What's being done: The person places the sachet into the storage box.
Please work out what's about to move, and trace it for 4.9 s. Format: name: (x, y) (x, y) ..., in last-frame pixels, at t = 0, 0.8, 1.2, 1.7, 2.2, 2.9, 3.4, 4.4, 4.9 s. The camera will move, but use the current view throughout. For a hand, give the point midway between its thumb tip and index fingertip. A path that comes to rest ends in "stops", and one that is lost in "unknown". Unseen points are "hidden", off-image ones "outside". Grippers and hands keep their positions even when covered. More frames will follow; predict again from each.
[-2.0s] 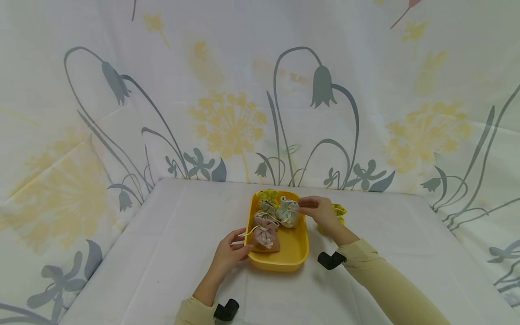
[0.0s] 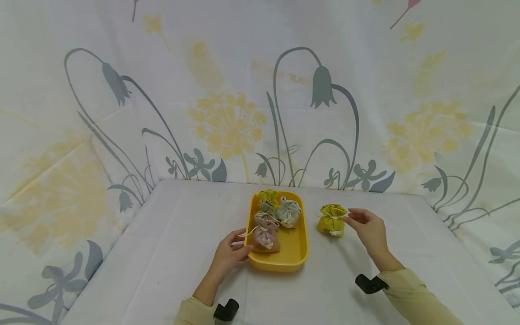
yellow-green drawstring sachet: (331, 220) (331, 221) (331, 221) (326, 221) (323, 213) (301, 212) (292, 215) (287, 228) (288, 228)
right hand: (347, 212) (334, 208) (337, 208) (336, 207) (332, 198) (309, 198) (295, 201) (293, 216) (297, 216)

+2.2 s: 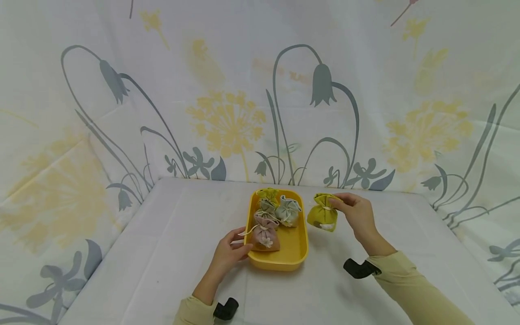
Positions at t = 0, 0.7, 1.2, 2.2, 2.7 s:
yellow-green drawstring sachet: (323, 212) (301, 211) (292, 214) (287, 227) (287, 227)
right hand: (331, 197) (309, 197) (295, 200) (293, 215) (297, 214)

